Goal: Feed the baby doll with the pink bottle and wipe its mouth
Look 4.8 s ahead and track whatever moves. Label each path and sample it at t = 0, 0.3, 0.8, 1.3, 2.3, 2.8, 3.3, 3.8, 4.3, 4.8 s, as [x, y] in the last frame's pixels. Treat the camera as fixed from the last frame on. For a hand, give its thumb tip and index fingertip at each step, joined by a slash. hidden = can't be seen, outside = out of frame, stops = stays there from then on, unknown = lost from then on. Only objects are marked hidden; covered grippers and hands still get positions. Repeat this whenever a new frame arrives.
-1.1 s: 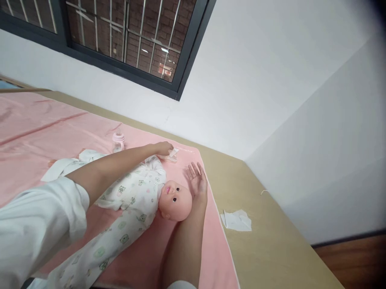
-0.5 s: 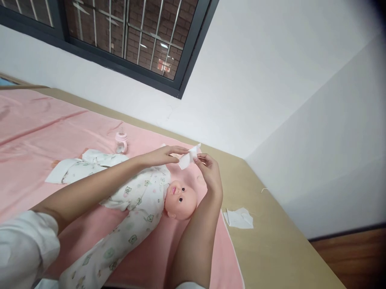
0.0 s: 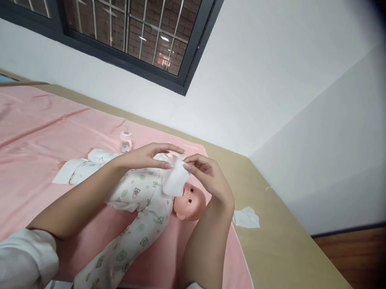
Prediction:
white tissue: [176, 177] [173, 182] [172, 178] [175, 195] [175, 195] [177, 191] [177, 191] [178, 194] [179, 190] [176, 194]
left hand: [173, 167]/[185, 154] [169, 183]/[170, 179] [178, 175]/[174, 172] [179, 192]/[169, 188] [173, 185]/[173, 187] [175, 182]/[178, 185] [171, 180]/[181, 186] [168, 185]/[182, 192] [175, 185]/[174, 186] [179, 194]/[170, 191]
right hand: [185, 164]/[182, 164] [186, 163]/[180, 163] [195, 158]/[194, 149] [199, 169]/[196, 164] [194, 169]/[194, 169] stops

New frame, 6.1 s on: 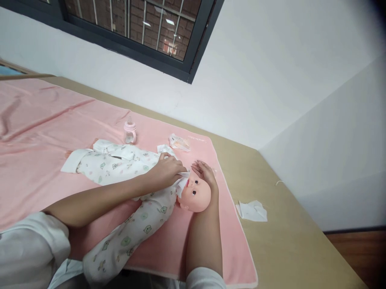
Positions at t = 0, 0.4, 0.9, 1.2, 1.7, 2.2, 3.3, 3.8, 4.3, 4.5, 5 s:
white tissue: [182, 183] [182, 184] [182, 185] [182, 181] [175, 164] [161, 144] [189, 154] [188, 149] [178, 138] stops
left hand: [181, 173]/[182, 178] [171, 172]/[184, 179] [168, 176]/[187, 183] [171, 171]/[184, 177] [168, 156]/[174, 162] [156, 146]/[166, 153] [114, 111]/[122, 111] [115, 114]/[122, 115] [122, 122]/[122, 116] [125, 129]/[123, 114] [131, 135]/[128, 118]
right hand: [198, 161]/[199, 161] [198, 161]/[199, 161] [199, 161]/[199, 161] [198, 161]/[198, 161] [208, 154]/[206, 148] [159, 153]/[164, 136] [198, 146]/[192, 146] [193, 143]/[188, 143] [185, 142]/[183, 135] [191, 144]/[190, 136] [212, 160]/[217, 159]

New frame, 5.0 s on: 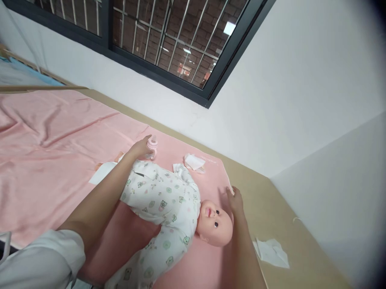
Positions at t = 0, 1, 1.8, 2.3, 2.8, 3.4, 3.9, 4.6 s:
pink baby bottle: [151, 147] [157, 145] [197, 177] [200, 179] [199, 179] [198, 180] [200, 179] [232, 196]
clear bottle cap: [227, 197] [232, 198] [219, 179] [217, 179] [216, 180] [214, 180] [215, 179] [247, 191]
left hand: [152, 152]/[151, 135] [158, 150]/[161, 137] [196, 187]/[200, 166] [196, 190]/[199, 174] [193, 190]/[198, 176] [191, 189]/[196, 175] [194, 188]/[199, 173] [205, 219]/[211, 223]
right hand: [228, 187]/[231, 186] [225, 193]/[235, 193] [208, 182]/[215, 168] [216, 177]/[213, 167] [214, 177]/[212, 169] [213, 177]/[210, 170] [215, 177]/[212, 169] [240, 188]/[247, 183]

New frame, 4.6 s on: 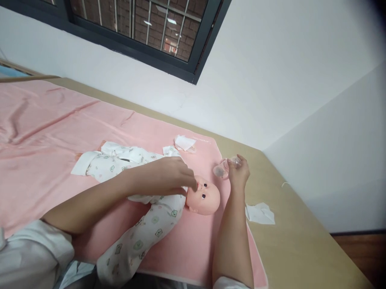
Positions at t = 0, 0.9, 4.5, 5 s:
pink baby bottle: [223, 169] [224, 167] [221, 157] [186, 153]
clear bottle cap: [236, 162] [233, 162] [240, 153] [209, 147]
left hand: [186, 189]/[193, 192] [182, 200]/[173, 218] [193, 255]/[197, 244] [172, 164]/[180, 149]
right hand: [229, 160]/[236, 154] [227, 166]/[235, 167] [233, 151]/[240, 146] [201, 147]/[209, 135]

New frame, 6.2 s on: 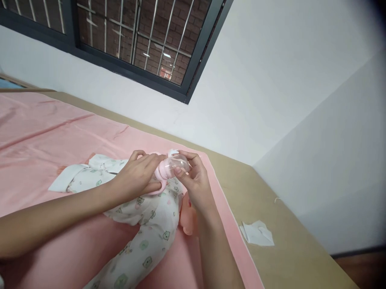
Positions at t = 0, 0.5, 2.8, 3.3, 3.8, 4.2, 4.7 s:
pink baby bottle: [160, 170] [138, 142] [132, 149] stops
clear bottle cap: [181, 165] [222, 172] [212, 186] stops
left hand: [158, 176]/[166, 161] [145, 150]/[140, 134] [131, 150]/[124, 138] unknown
right hand: [176, 165]/[181, 153] [217, 169]/[223, 165] [166, 206]/[175, 204] [160, 200]/[167, 198] outside [247, 277]/[273, 277] [225, 244]/[245, 255]

